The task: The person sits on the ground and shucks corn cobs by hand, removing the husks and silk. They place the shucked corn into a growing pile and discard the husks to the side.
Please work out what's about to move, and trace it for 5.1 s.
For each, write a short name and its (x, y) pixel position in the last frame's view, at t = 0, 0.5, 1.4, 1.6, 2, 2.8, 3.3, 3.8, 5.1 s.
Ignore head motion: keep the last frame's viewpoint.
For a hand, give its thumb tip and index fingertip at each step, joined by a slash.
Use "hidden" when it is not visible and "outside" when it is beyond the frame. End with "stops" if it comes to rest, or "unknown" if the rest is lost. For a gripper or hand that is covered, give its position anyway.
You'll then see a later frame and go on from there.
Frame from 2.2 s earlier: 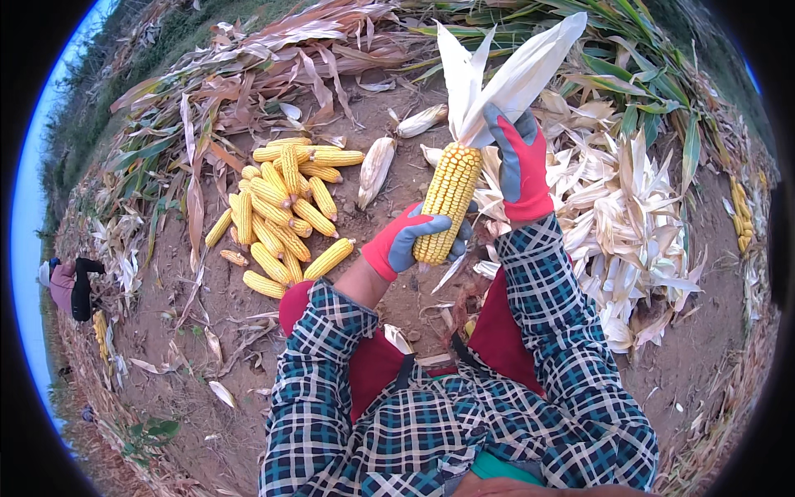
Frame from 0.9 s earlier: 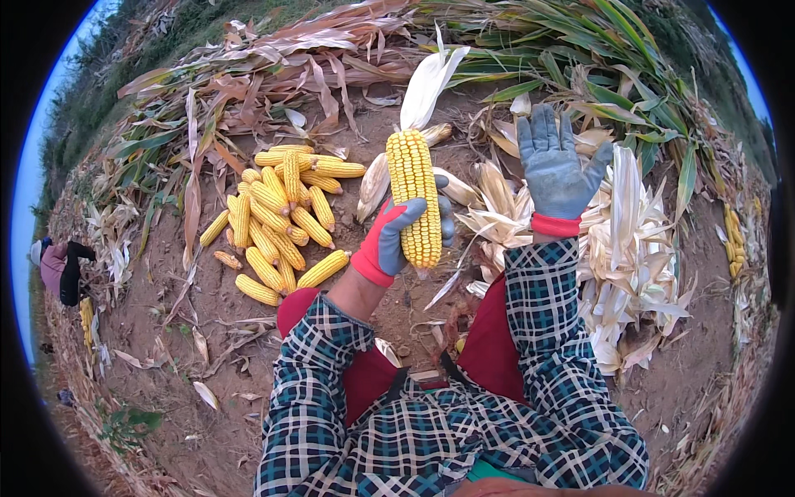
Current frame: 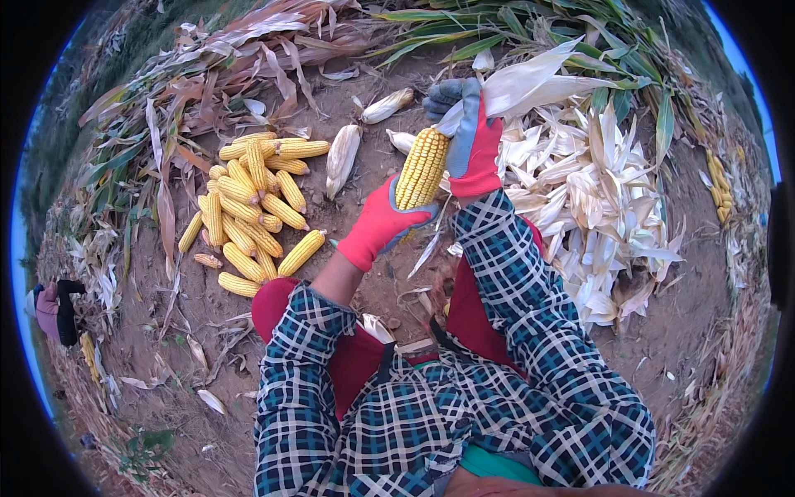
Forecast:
yellow corn cob: (421, 171) (436, 214) (303, 185) stops
large ear of corn: (343, 159) (343, 159) (343, 159) (343, 159) (343, 159) (343, 159) (361, 137) (420, 178) (350, 126)
left hand: (431, 214)/(415, 178) (446, 212)/(458, 215) (246, 149)/(265, 141) (253, 134)/(274, 123) (225, 154)/(246, 135) (187, 211)/(214, 178) (209, 171)/(233, 149) (396, 234)/(388, 158) (349, 113)/(359, 105)
right hand: (473, 81)/(444, 93) (554, 95)/(561, 100) (646, 136)/(618, 99) (488, 114)/(477, 111) (375, 155)/(379, 159) (349, 206)/(359, 207) (370, 138)/(375, 147) (477, 121)/(477, 144) (399, 137)/(368, 137)

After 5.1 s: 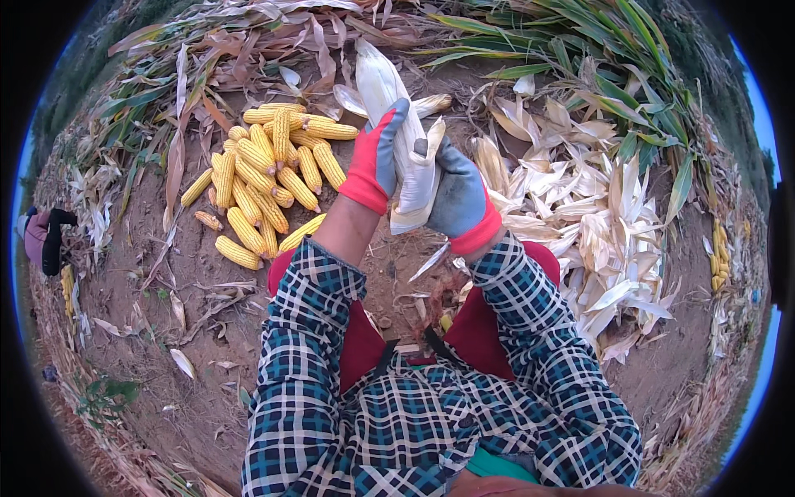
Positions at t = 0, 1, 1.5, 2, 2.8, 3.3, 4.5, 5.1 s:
large ear of corn: (391, 118) (338, 141) (367, 134) (409, 139) (438, 147) (397, 127) (379, 121) (378, 140)
left hand: (395, 105)/(403, 100) (335, 103)/(340, 95) (341, 104)/(383, 109) (421, 139)/(420, 129) (430, 201)/(426, 133) (384, 106)/(403, 107) (385, 122)/(390, 96) (289, 79)/(350, 67)
right hand: (443, 140)/(413, 133) (375, 208)/(398, 133) (472, 130)/(459, 153) (500, 109)/(483, 92) (492, 115)/(478, 115) (479, 130)/(456, 125) (388, 205)/(404, 147) (404, 215)/(411, 153)

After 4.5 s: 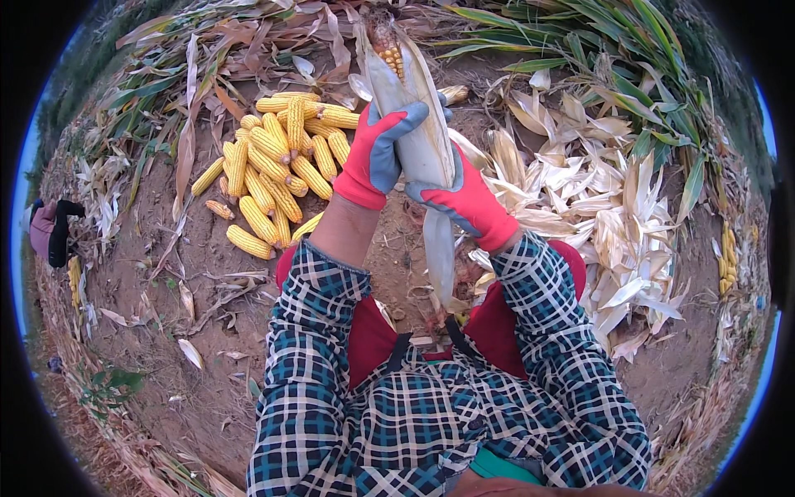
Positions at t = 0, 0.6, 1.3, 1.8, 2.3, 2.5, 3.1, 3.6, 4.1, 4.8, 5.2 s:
large ear of corn: (407, 109) (403, 129) (417, 127) (465, 134) (564, 147) (575, 138) (527, 132) (513, 139) (523, 151) (546, 170) (534, 167)
left hand: (417, 110)/(421, 85) (318, 62)/(381, 53) (320, 82)/(350, 76) (384, 89)/(403, 112) (485, 187)/(488, 231) (500, 243)/(499, 242) (495, 203)/(472, 142) (486, 228)/(484, 210) (478, 221)/(473, 199) (492, 260)/(501, 234) (499, 262)/(505, 245)
right hand: (415, 195)/(431, 137) (430, 205)/(439, 143) (386, 202)/(377, 186) (466, 115)/(459, 109) (587, 114)/(575, 110) (596, 107)/(590, 103) (532, 111)/(548, 94) (549, 102)/(529, 92) (560, 111)/(548, 102) (612, 106)/(582, 76) (583, 119)/(561, 102)

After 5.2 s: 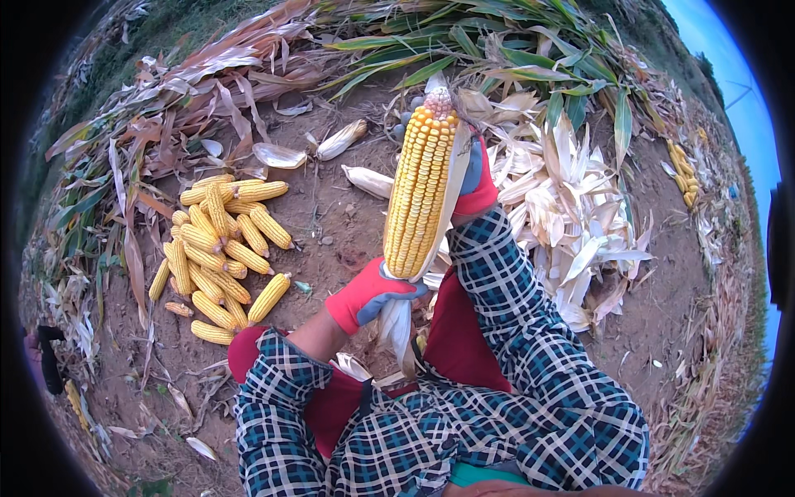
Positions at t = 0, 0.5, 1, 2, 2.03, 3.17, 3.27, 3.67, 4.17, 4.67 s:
large ear of corn: (420, 189) (262, 126) (398, 159) (370, 198) (371, 201) (378, 229) (388, 218) (401, 224) (407, 206) (408, 199)
left hand: (419, 290)/(424, 269) (336, 217)/(342, 218) (329, 201)/(310, 176) (382, 227)/(380, 209) (381, 229)/(380, 214) (376, 280)/(369, 239) (383, 273)/(368, 226) (401, 259)/(391, 219) (406, 246)/(367, 193) (408, 253)/(387, 199)
right hand: (455, 119)/(426, 112) (386, 206)/(369, 211) (435, 138)/(381, 173) (402, 149)/(401, 122) (407, 142)/(404, 118) (420, 150)/(415, 136) (461, 131)/(439, 119) (446, 139)/(456, 124) (486, 135)/(467, 122) (426, 152)/(437, 120)

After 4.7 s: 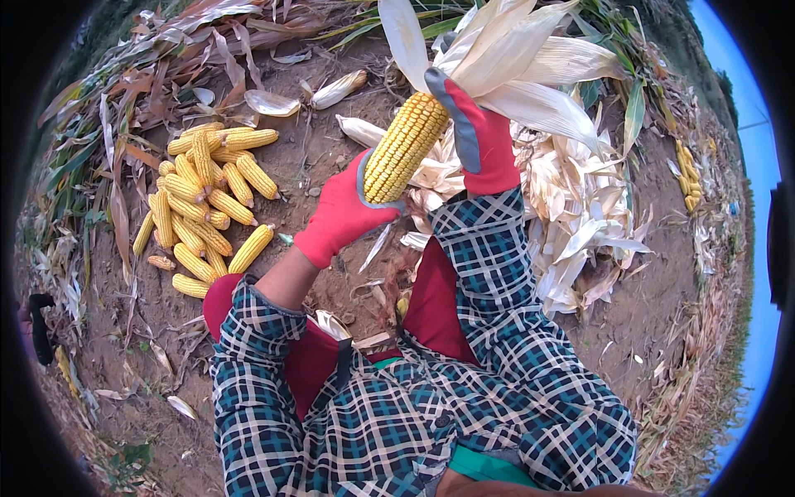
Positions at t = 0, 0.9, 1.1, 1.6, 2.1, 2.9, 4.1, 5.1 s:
large ear of corn: (405, 149) (409, 181) (354, 160) (353, 150) (373, 158) (373, 176) (416, 199) (219, 174)
left hand: (400, 208)/(381, 148) (410, 222)/(423, 201) (342, 174)/(381, 168) (314, 165)/(393, 163) (382, 190)/(377, 164) (372, 207)/(369, 175) (370, 247)/(429, 233) (224, 191)/(215, 190)
right hand: (429, 99)/(446, 67) (498, 64)/(493, 59) (539, 66)/(539, 55) (396, 71)/(355, 69) (398, 61)/(404, 52) (409, 64)/(424, 60) (546, 89)/(557, 91) (609, 144)/(597, 133)

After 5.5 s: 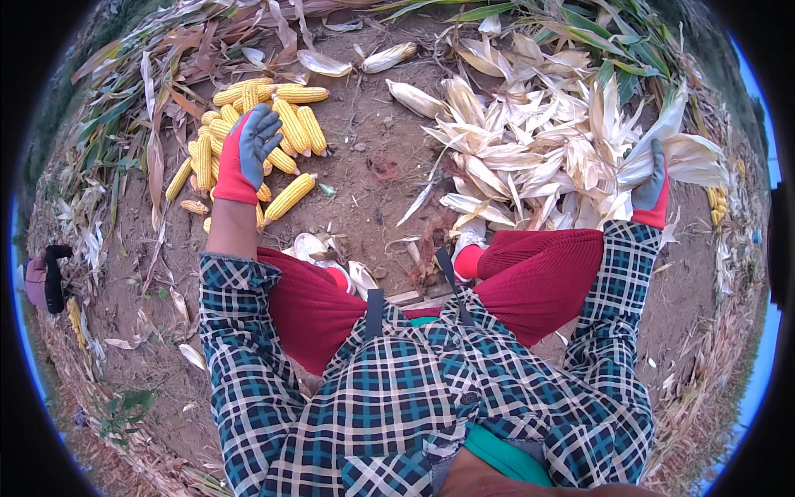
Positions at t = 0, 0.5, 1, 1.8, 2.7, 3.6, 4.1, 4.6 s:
ear of corn with reddish silk: (417, 101) (417, 101) (417, 101) (424, 132) (439, 110) (410, 75) (383, 77) (356, 87)
left hand: (252, 112)/(266, 107) (299, 114)/(321, 108) (330, 153)/(337, 138) (386, 167)/(391, 106) (420, 164)/(395, 97) (434, 124)/(414, 83) (345, 40)/(366, 41) (345, 48)/(345, 48)
right hand: (662, 162)/(656, 147) (659, 99)/(661, 96) (433, 110)/(453, 91) (440, 149)/(431, 123) (473, 65)/(473, 75) (476, 47)/(464, 45) (446, 51)/(410, 41) (394, 84)/(369, 107)

